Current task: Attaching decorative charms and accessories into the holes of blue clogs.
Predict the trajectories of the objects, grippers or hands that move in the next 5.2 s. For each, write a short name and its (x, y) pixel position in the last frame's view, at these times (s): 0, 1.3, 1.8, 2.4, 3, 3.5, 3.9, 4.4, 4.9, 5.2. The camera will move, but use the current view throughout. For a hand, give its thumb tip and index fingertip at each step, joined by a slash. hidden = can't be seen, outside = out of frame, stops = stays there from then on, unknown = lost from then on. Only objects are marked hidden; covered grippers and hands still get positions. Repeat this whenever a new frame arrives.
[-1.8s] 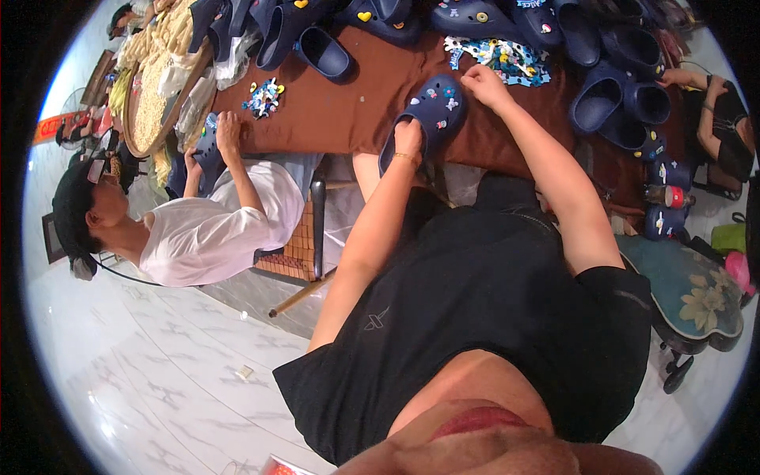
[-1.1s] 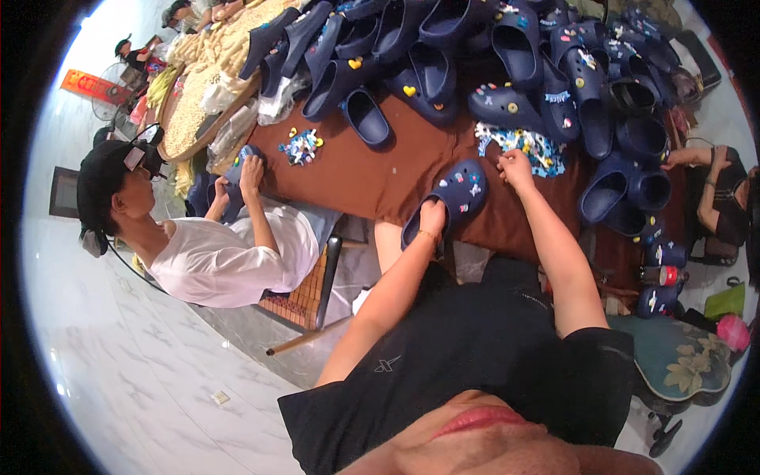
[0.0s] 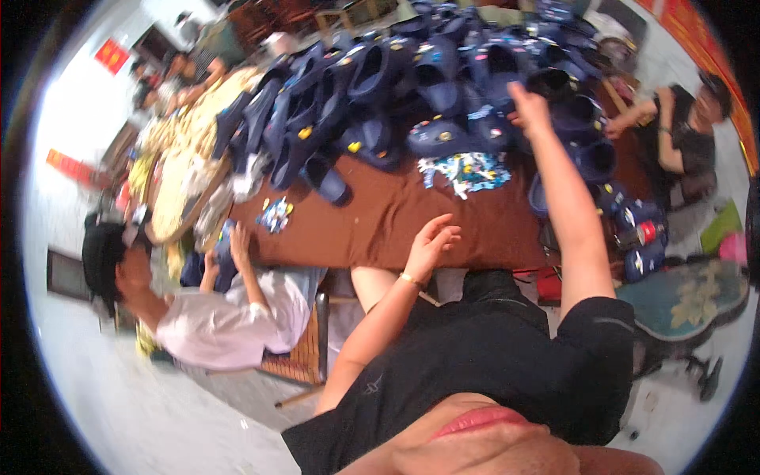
navy clog with charms: (378, 69) (380, 66) (386, 110) (401, 216) (401, 217) (405, 218) (407, 218) (404, 215) (402, 220) (404, 224)
left hand: (451, 231)/(451, 218) (369, 101)/(368, 90) (366, 166)/(366, 160) (387, 258)/(392, 251) (401, 228)/(395, 229) (411, 224)/(405, 226) (411, 226)/(405, 226) (407, 223)/(399, 226) (409, 224)/(401, 227) (411, 226)/(407, 230)
right hand: (511, 86)/(513, 105) (474, 231)/(476, 232) (476, 232)/(477, 232) (475, 194)/(477, 192) (476, 187)/(476, 180) (471, 177)/(476, 174) (465, 179)/(466, 178) (427, 168)/(427, 167) (413, 183)/(419, 177) (416, 188)/(420, 178)

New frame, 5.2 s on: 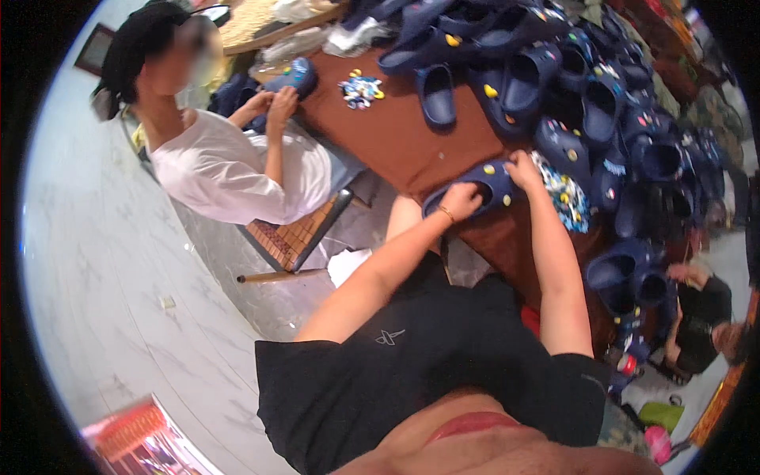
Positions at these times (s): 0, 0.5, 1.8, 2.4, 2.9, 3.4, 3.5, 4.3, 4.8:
small shoe charm: hidden hidden hidden hidden (519, 180) (507, 190) (508, 188) hidden hidden
right hand: (506, 167)/(514, 161) (537, 176)/(542, 178) (538, 186)/(541, 181) (532, 189)/(537, 184) (521, 186)/(520, 184) (506, 192)/(515, 196) (507, 191)/(519, 195) (510, 193)/(519, 185) (511, 196)/(525, 187)

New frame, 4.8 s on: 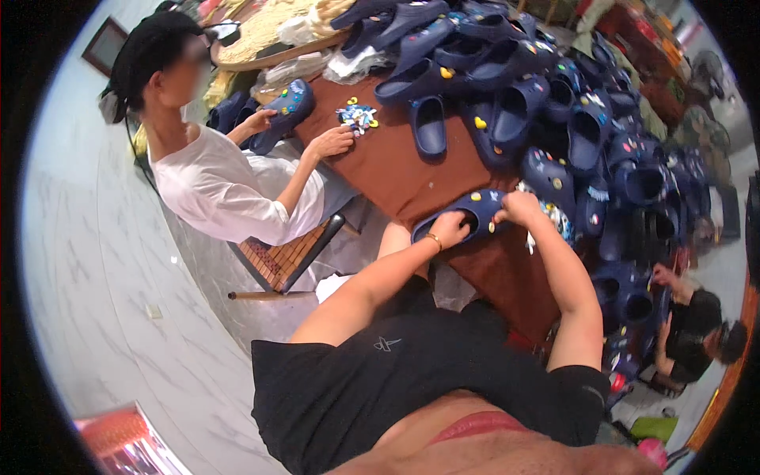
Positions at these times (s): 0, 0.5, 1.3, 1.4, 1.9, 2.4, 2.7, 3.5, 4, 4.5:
navy clog with charms: (465, 215) (503, 204) (630, 252) stops
navy clog with charms: (518, 112) (518, 112) (518, 112) (518, 112) (511, 97) (483, 183) (467, 226) (459, 217) stops
left hand: (470, 228)/(464, 222) (511, 244)/(502, 230) (486, 233)/(494, 212) (479, 205)/(482, 184) (496, 150)/(495, 130) (438, 227)/(447, 216) (422, 251)/(434, 242) (460, 233)/(456, 230) stops
right hand: (497, 224)/(511, 214) (467, 271)/(494, 254) (613, 254)/(599, 250) (585, 253)/(573, 251) (517, 264)/(512, 266) (522, 260)/(519, 262) (520, 260)/(517, 261) (494, 218)/(497, 199) (492, 224)/(499, 220) (548, 244)/(555, 239)

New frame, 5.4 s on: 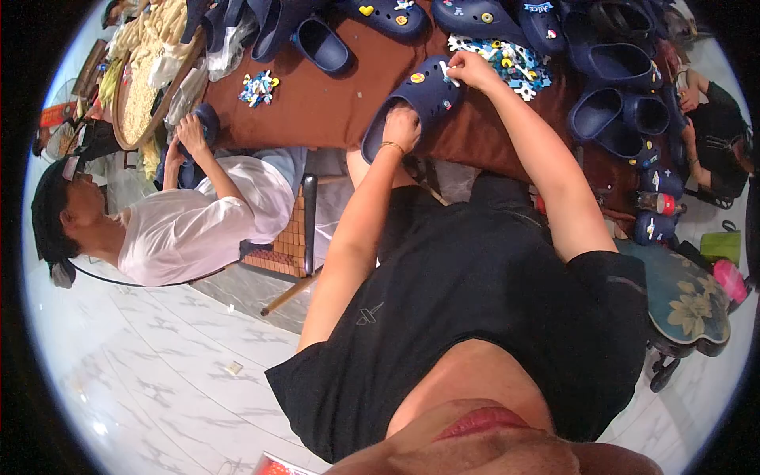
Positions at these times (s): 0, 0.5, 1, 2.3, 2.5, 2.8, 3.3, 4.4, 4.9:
navy clog with charms: (416, 103) (418, 103) (416, 102) (415, 101) (416, 104) (415, 100) (416, 100) (628, 1) (628, 1)
left hand: (420, 122)/(414, 123) (410, 122)/(408, 120) (407, 124)/(407, 118) (415, 121)/(410, 122) (415, 124)/(412, 123) (411, 123)/(407, 121) (418, 119)/(413, 107) (421, 131)/(416, 110) (396, 113)/(392, 100)
right hand: (446, 74)/(451, 67) (438, 76)/(454, 67) (443, 74)/(446, 65) (435, 114)/(438, 110) (434, 115)/(442, 112) (428, 112)/(440, 105) (432, 169)/(436, 153) (626, 22)/(618, 26) (554, 42)/(550, 43)

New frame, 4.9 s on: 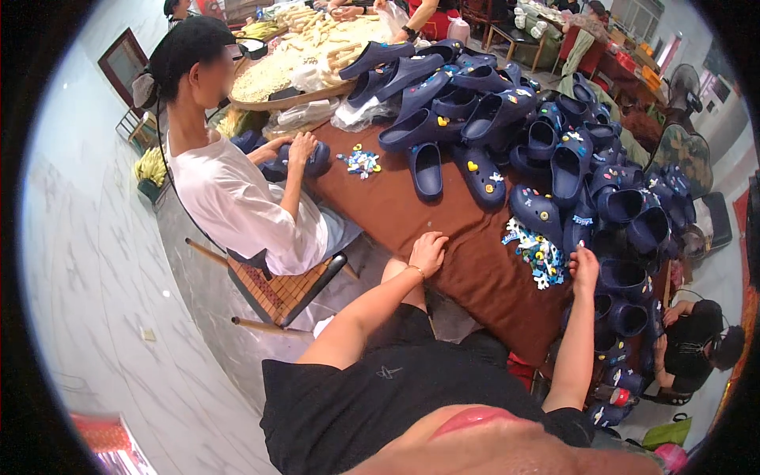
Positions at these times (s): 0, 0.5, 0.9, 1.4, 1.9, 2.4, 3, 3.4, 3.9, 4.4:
navy clog with charms: (570, 165) (570, 165) (570, 166) (556, 178) (460, 256) (451, 253) (461, 258) (458, 265) (458, 259) (462, 259)
left hand: (443, 252)/(447, 241) (441, 252)/(441, 241) (442, 253)/(443, 242) (442, 251)/(440, 240) (455, 266)/(448, 233) (431, 245)/(446, 227) (442, 252)/(455, 235) stops
right hand: (581, 249)/(578, 248) (549, 199)/(555, 194) (571, 192)/(587, 195) (564, 224)/(570, 219) (472, 295)/(479, 289) (520, 265)/(526, 258) (500, 240)/(505, 227) (480, 240)/(477, 234) (477, 255)/(486, 262) (487, 262)/(488, 260)

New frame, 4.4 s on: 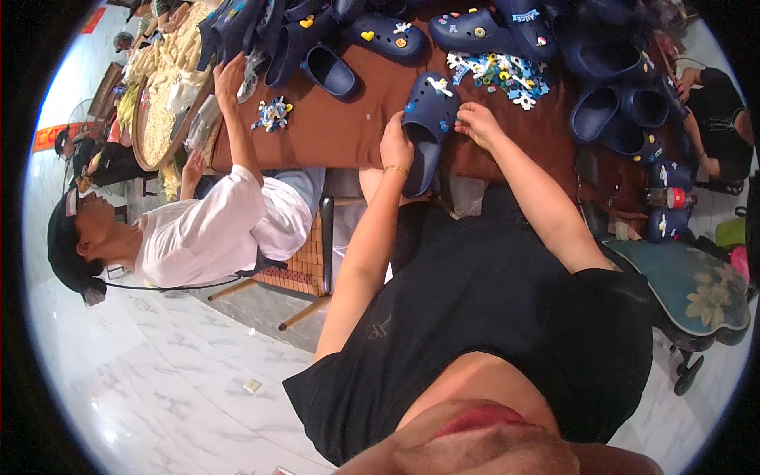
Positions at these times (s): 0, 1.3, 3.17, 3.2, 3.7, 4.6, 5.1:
navy clog with charms: (426, 128) (479, 53) hidden hidden hidden (624, 6) (624, 6)
navy clog with charms: hidden hidden (410, 127) (410, 128) (410, 122) (415, 131) (457, 65)
left hand: (402, 133)/(402, 114) (448, 114)/(442, 97) (433, 129)/(426, 120) (434, 129)/(428, 121) (432, 127)/(428, 124) (435, 133)/(431, 120) (448, 108)/(437, 93)
right hand: (456, 114)/(457, 112) (491, 116)/(496, 103) (457, 112)/(452, 109) (452, 115)/(448, 112) (434, 120)/(441, 112) (438, 131)/(453, 140) (442, 144)/(450, 133)

